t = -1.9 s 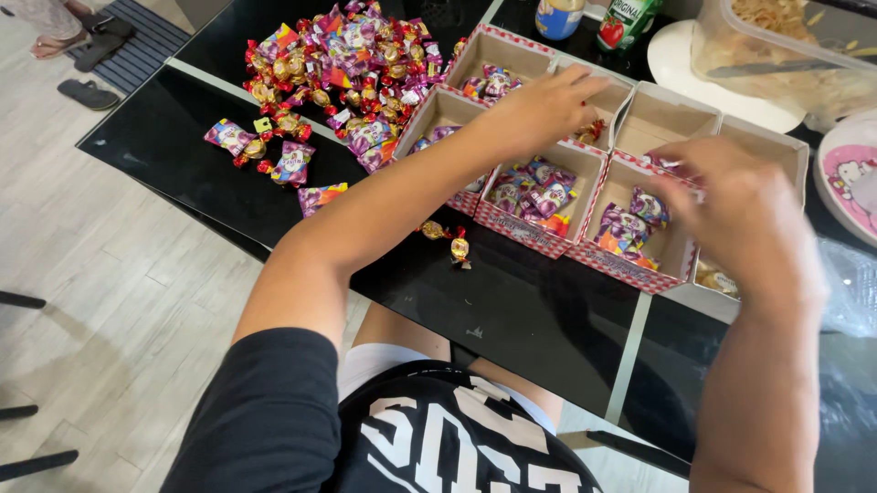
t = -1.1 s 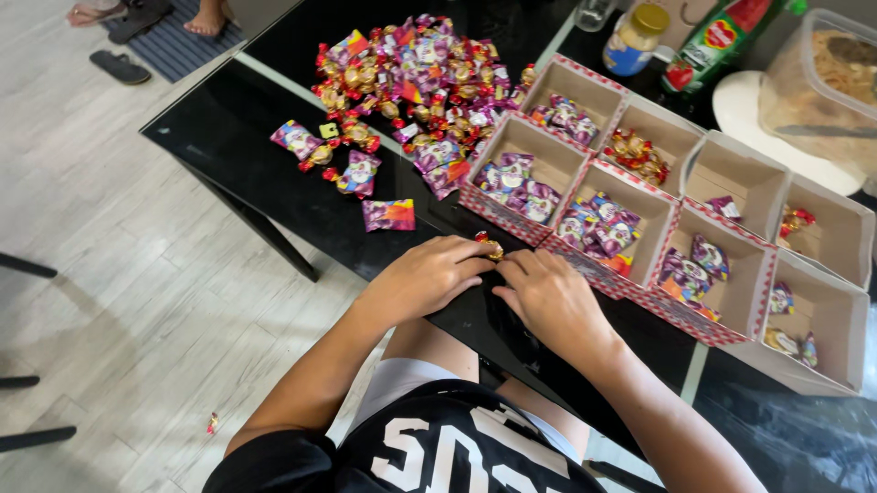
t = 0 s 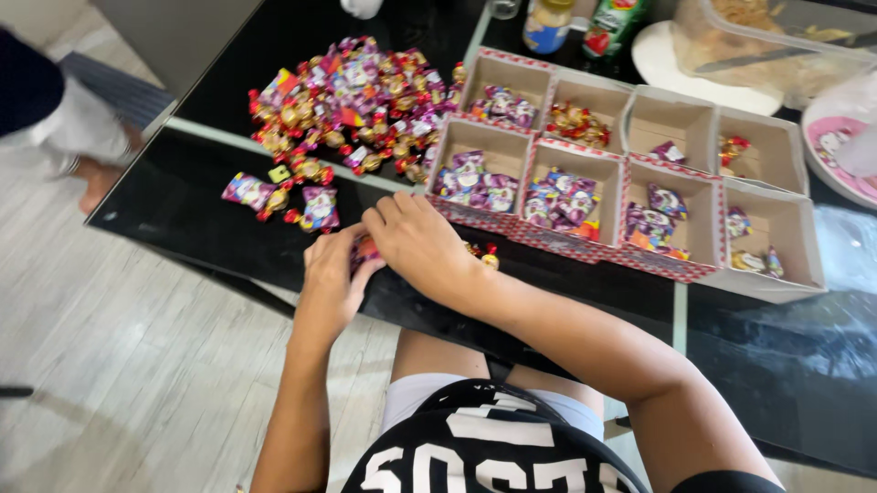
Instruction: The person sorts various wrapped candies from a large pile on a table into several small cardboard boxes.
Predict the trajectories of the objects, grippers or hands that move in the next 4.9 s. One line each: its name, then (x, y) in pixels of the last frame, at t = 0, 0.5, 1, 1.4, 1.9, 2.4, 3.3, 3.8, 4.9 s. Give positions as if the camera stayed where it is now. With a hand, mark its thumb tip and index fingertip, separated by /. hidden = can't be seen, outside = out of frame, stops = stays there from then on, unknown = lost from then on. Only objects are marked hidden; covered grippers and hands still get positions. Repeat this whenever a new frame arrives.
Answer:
purple and orange candy packet: (366, 249) (395, 247) (670, 232) (720, 232) (750, 216) (759, 234) (759, 234) (759, 234) hidden
purple candy packet: hidden (670, 191) (734, 223) stops
purple and orange candy packet: hidden (422, 209) (422, 209) (422, 209) (422, 209) (422, 209) (397, 210) (493, 232) (758, 228)
small purple candy: hidden (400, 214) (400, 214) (400, 214) (400, 214) (400, 214) (377, 233) (426, 237) (657, 275)
left hand: (382, 260)/(367, 226) (420, 257)/(410, 235) (684, 243)/(725, 228) (740, 255)/(777, 207) (774, 239)/(793, 175) (399, 188)/(379, 148) (388, 243)/(380, 218) (432, 235)/(434, 217) (671, 284)/(666, 268)
right hand: (386, 241)/(383, 225) (683, 193)/(679, 176) (842, 194)/(853, 148) outside (781, 231)/(776, 204) (772, 208)/(793, 169) (406, 242)/(401, 222) (543, 258)/(537, 240) (676, 284)/(689, 268)

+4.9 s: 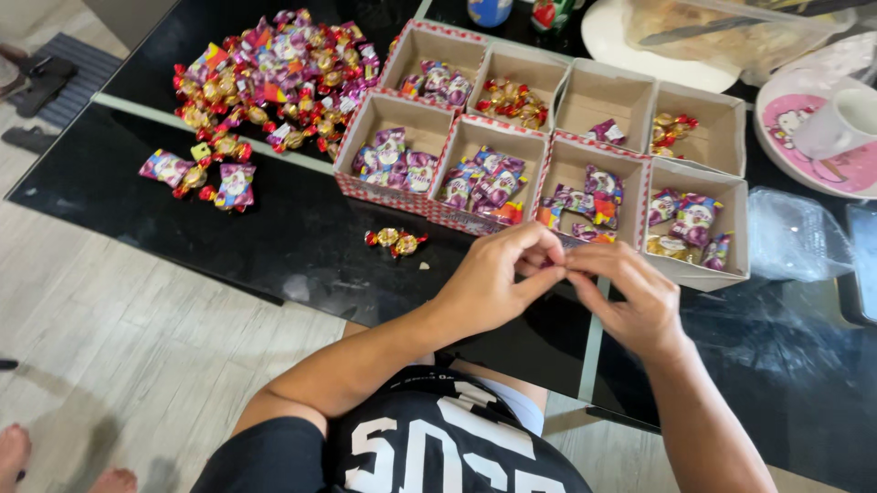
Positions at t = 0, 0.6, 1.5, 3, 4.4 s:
small purple candy: (563, 263) (644, 122) (577, 112) stops
bunch of gold and purple candies: (254, 120) (254, 120) (221, 122) (254, 172) (261, 166)
left hand: (560, 273)/(555, 257) (415, 224)/(409, 197) (182, 133)/(128, 90) (193, 155)/(203, 135) (504, 106)/(505, 95)
right hand: (571, 272)/(579, 256) (633, 145)/(630, 138) (216, 124)/(246, 76) (256, 186)/(301, 151) (683, 121)/(707, 89)

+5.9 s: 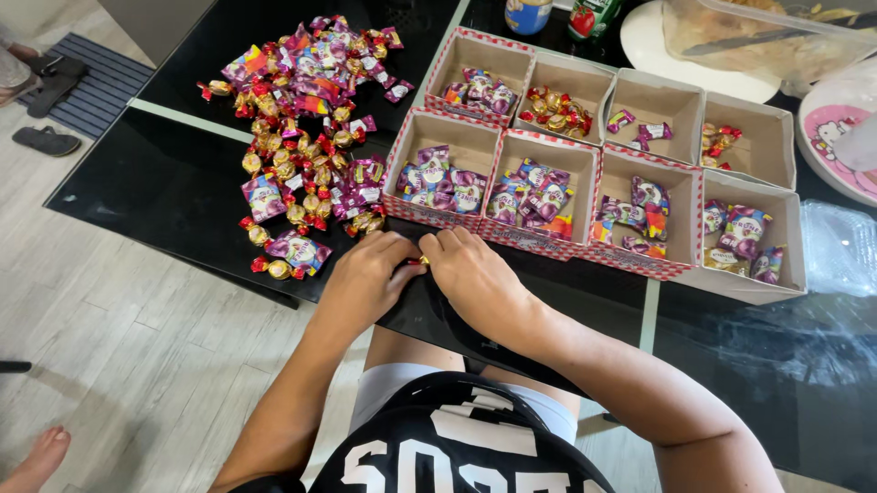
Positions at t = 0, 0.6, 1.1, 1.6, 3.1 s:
gold candy with red ends: (415, 260) (531, 171) hidden hidden hidden
gold candy with red ends: (426, 260) (759, 124) (785, 127) hidden hidden
left hand: (421, 269)/(413, 257) (516, 190)/(509, 174) (570, 112)/(574, 98) (450, 199)/(425, 132) (302, 182)/(296, 160)
right hand: (442, 271)/(431, 253) (734, 138)/(753, 111) (768, 140)/(791, 119) (652, 118)/(679, 70) (336, 207)/(337, 191)

